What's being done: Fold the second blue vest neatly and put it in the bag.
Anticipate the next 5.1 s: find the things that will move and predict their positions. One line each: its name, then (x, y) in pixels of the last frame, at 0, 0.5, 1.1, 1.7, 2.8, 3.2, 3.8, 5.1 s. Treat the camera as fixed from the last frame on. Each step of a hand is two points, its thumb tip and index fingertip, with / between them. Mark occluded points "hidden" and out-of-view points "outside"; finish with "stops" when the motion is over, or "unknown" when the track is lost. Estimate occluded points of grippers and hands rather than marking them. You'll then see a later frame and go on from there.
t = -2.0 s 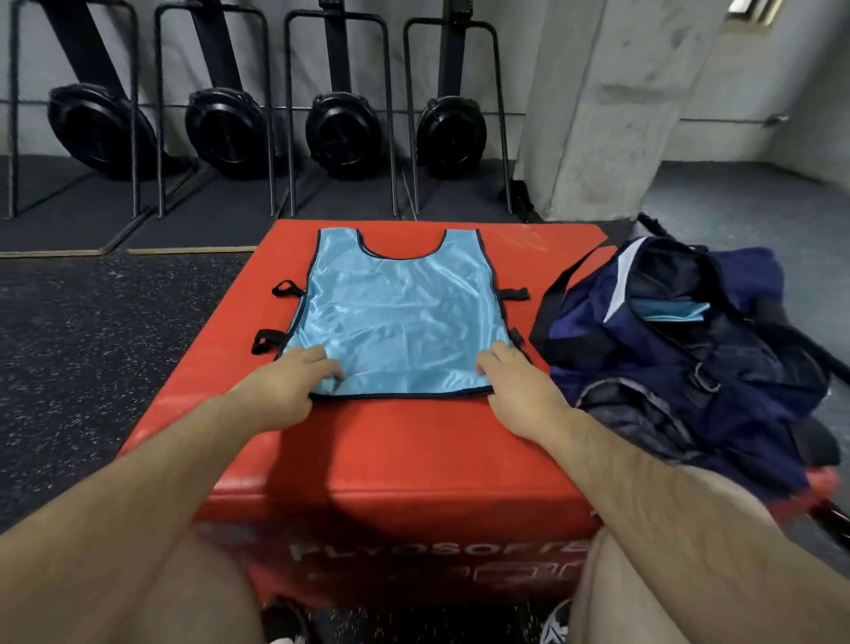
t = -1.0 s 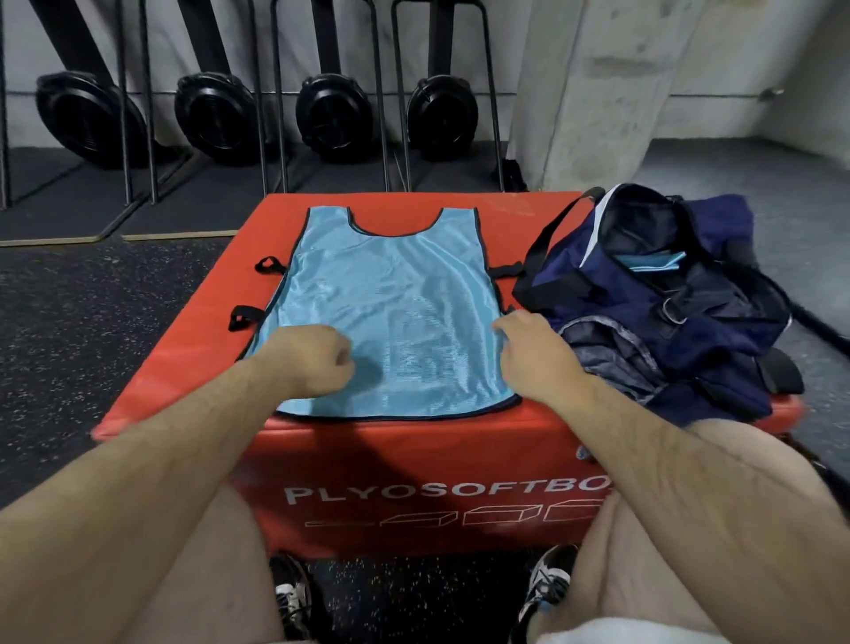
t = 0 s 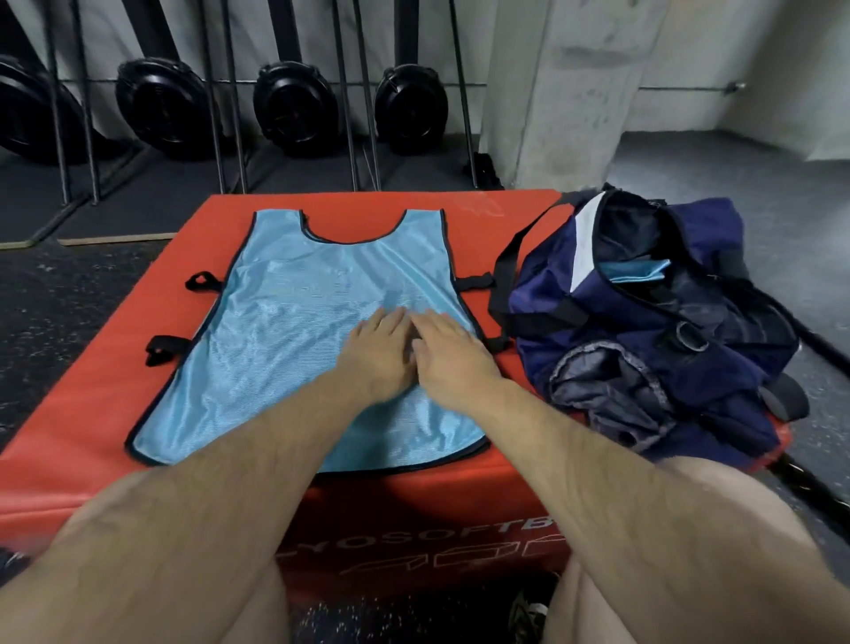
light blue vest with black trim: (325, 332) (339, 331) (312, 332) (316, 351) (322, 354) (328, 328) (329, 299) (350, 336)
left hand: (418, 346)/(416, 312) (265, 320)/(264, 318) (275, 389)/(283, 356) (338, 455)/(330, 447) (201, 464)/(187, 460) (192, 370)/(187, 373) (202, 307)/(196, 315) (235, 239)/(234, 250)
right hand: (422, 344)/(416, 311) (287, 349)/(285, 308) (298, 385)/(305, 348) (355, 485)/(373, 445) (460, 433)/(462, 424) (476, 355)/(484, 356) (480, 287)/(477, 296) (474, 248)/(469, 256)

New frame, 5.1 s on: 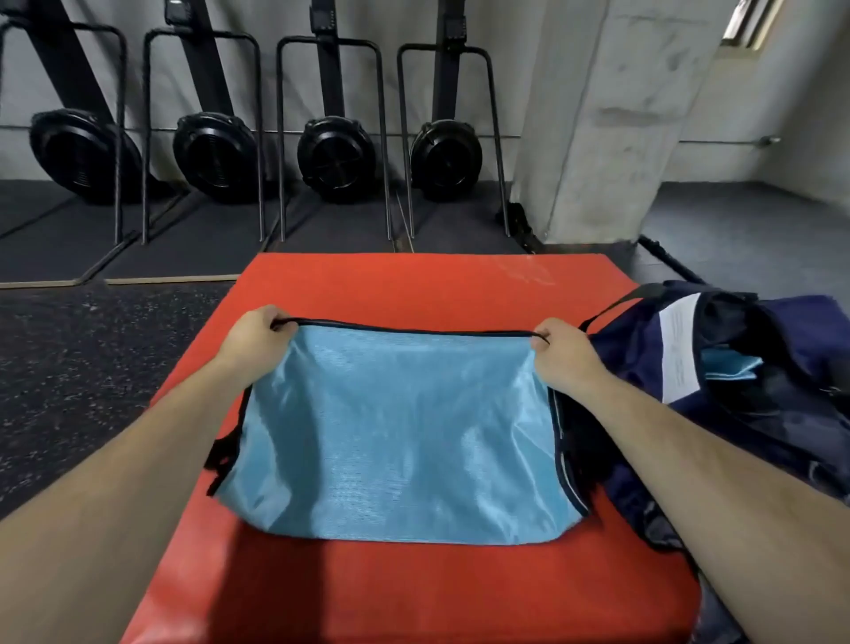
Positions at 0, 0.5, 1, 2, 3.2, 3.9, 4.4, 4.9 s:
light blue vest with black trim: (405, 432) (410, 429) (406, 414) (369, 466) (387, 426) (394, 435) (390, 432) (386, 436)
left hand: (291, 322)/(288, 333) (311, 330)/(319, 327) (287, 315)/(294, 312) outside (261, 529)/(279, 511) (272, 507)/(274, 500) (242, 495)/(255, 490) (249, 485)/(245, 494)
right hand: (541, 337)/(536, 346) (518, 339)/(510, 327) (532, 314)/(516, 312) (790, 188)/(809, 182) (531, 496)/(525, 480) (516, 491)/(506, 477) (510, 475)/(504, 470) (403, 497)/(399, 480)

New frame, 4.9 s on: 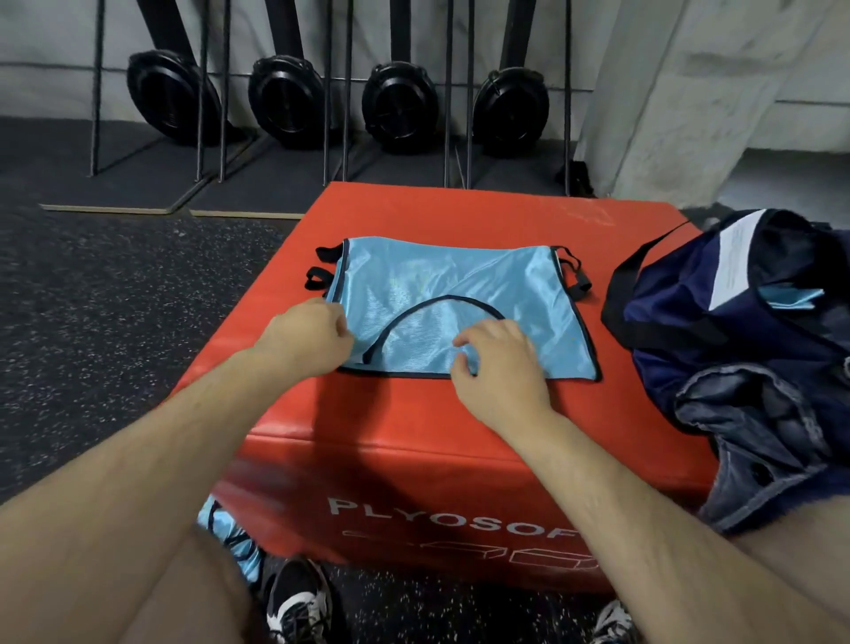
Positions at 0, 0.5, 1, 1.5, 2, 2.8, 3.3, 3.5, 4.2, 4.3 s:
light blue vest with black trim: (454, 308) (441, 315) (442, 326) (442, 326) (444, 327) (371, 336) (404, 352) (413, 350) stops
left hand: (341, 335)/(338, 341) (307, 330)/(314, 336) (330, 287)/(315, 300) (323, 259)/(318, 259) (313, 280)/(296, 256) (280, 244)/(294, 231) (418, 260)/(428, 259) (441, 273)/(449, 265) (449, 287)/(466, 273) (458, 288)/(467, 273)
right hand: (465, 354)/(461, 345) (350, 362)/(344, 355) (280, 408)/(316, 381) (296, 394)/(317, 380) (302, 400)/(314, 388) (262, 344)/(239, 323) (439, 359)/(421, 325) (459, 367)/(441, 333) (444, 381)/(404, 328) (436, 383)/(396, 330)

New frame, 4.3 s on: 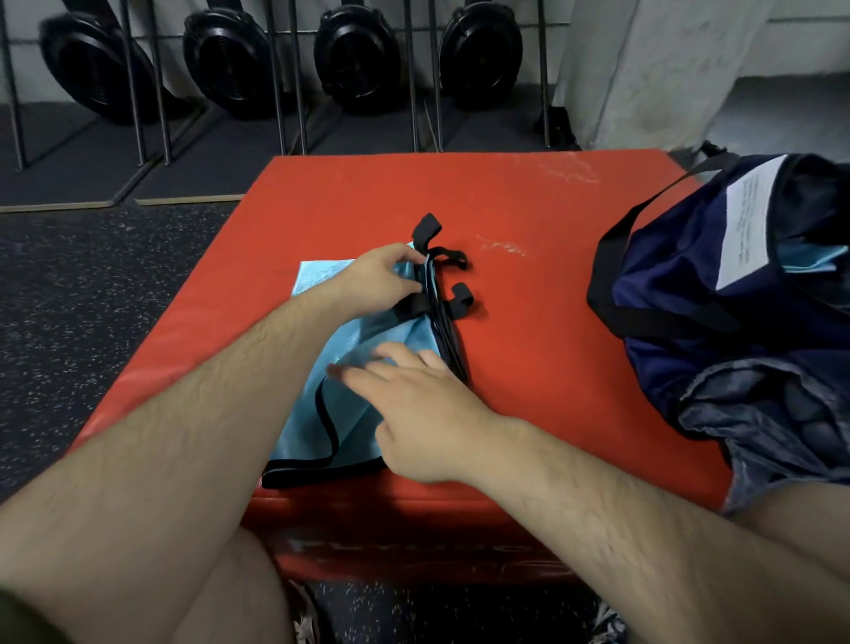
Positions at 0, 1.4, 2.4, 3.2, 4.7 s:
left hand: (415, 282)/(425, 263) (402, 267)/(408, 250) (378, 325)/(379, 299) (375, 406)/(367, 354) (382, 446)/(375, 405)
right hand: (388, 415)/(332, 353) (406, 365)/(403, 342) (391, 342)/(388, 298) (404, 387)/(406, 344) (436, 405)/(433, 402)

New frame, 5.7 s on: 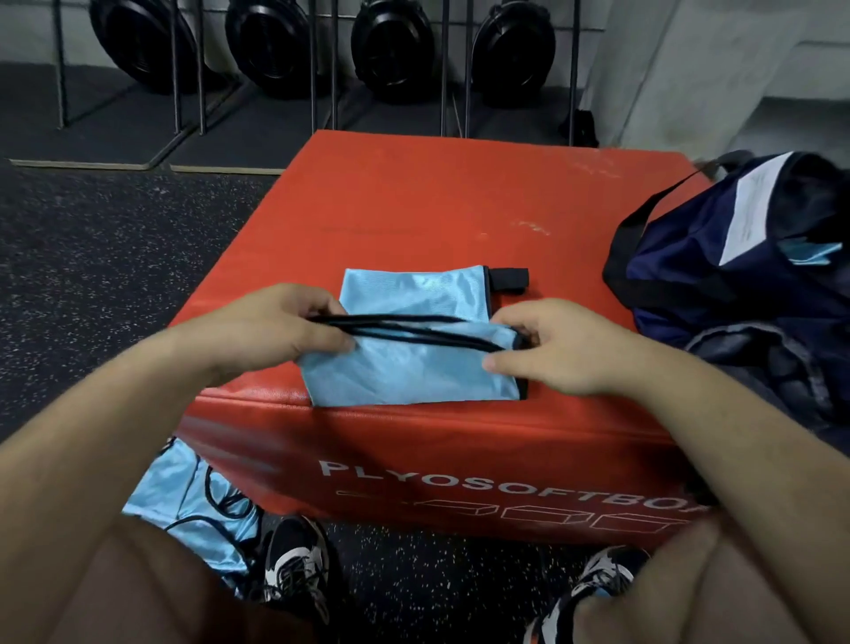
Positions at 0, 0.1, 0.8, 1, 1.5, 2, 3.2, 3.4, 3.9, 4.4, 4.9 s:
light blue vest with black trim: (414, 339) (414, 331) (422, 316) (425, 320) (425, 322) (422, 319) (445, 315) (449, 313) (451, 313) (458, 334) (447, 347)
left hand: (362, 352)/(354, 343) (356, 306)/(343, 306) (394, 279)/(391, 248) (438, 309)/(433, 290) (396, 293)/(390, 264) (408, 303)/(416, 273) (470, 401)/(460, 369) (463, 390)/(460, 360) (419, 358)/(428, 341) (432, 339)/(400, 349) (428, 301)/(394, 299)
right hand: (481, 364)/(511, 355) (473, 313)/(489, 311) (467, 279)/(471, 239) (471, 290)/(471, 245) (468, 292)/(479, 262) (439, 307)/(450, 272) (505, 384)/(482, 360) (511, 355)/(496, 350) (511, 357)/(496, 345) (495, 354)/(510, 358) (486, 310)/(488, 329)

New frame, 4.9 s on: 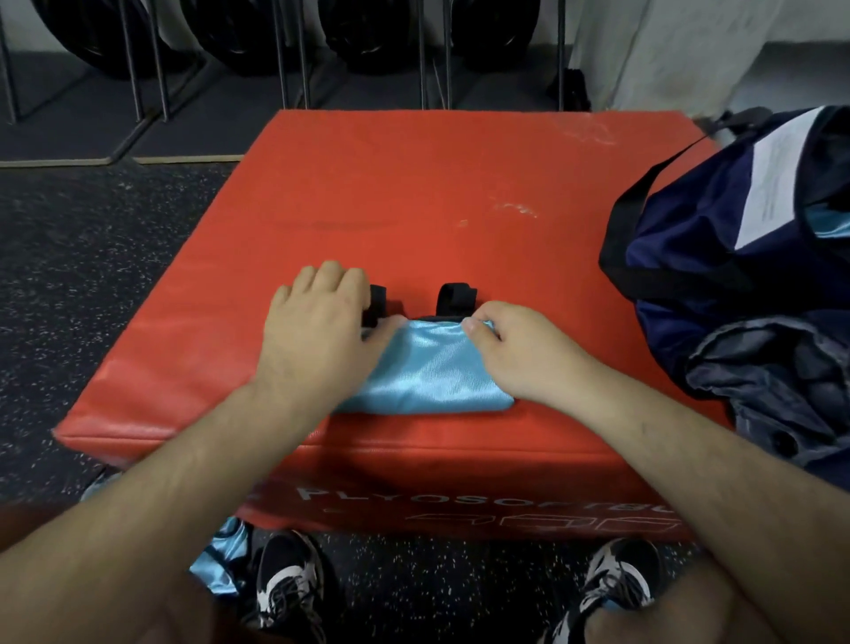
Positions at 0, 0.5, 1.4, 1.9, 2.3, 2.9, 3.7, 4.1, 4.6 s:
light blue vest with black trim: (422, 364) (413, 371) (413, 376) (411, 371) (426, 399) (446, 230) (698, 167) outside outside
navy duffel bag: (750, 285) (750, 285) (750, 285) (750, 285) (750, 285) (750, 285) (750, 285) (750, 285) (704, 334)
left hand: (397, 312)/(356, 313) (428, 349)/(428, 317) (412, 368)/(408, 309) (381, 346)/(384, 298) (397, 366)/(359, 274) (442, 252)/(430, 233) (668, 170)/(757, 102) outside (818, 217)/(807, 200)
right hand: (466, 316)/(470, 338) (428, 334)/(423, 303) (426, 373)/(426, 315) (435, 359)/(422, 309) (416, 388)/(444, 368) (468, 211)/(502, 198) (689, 187)/(740, 49) outside outside

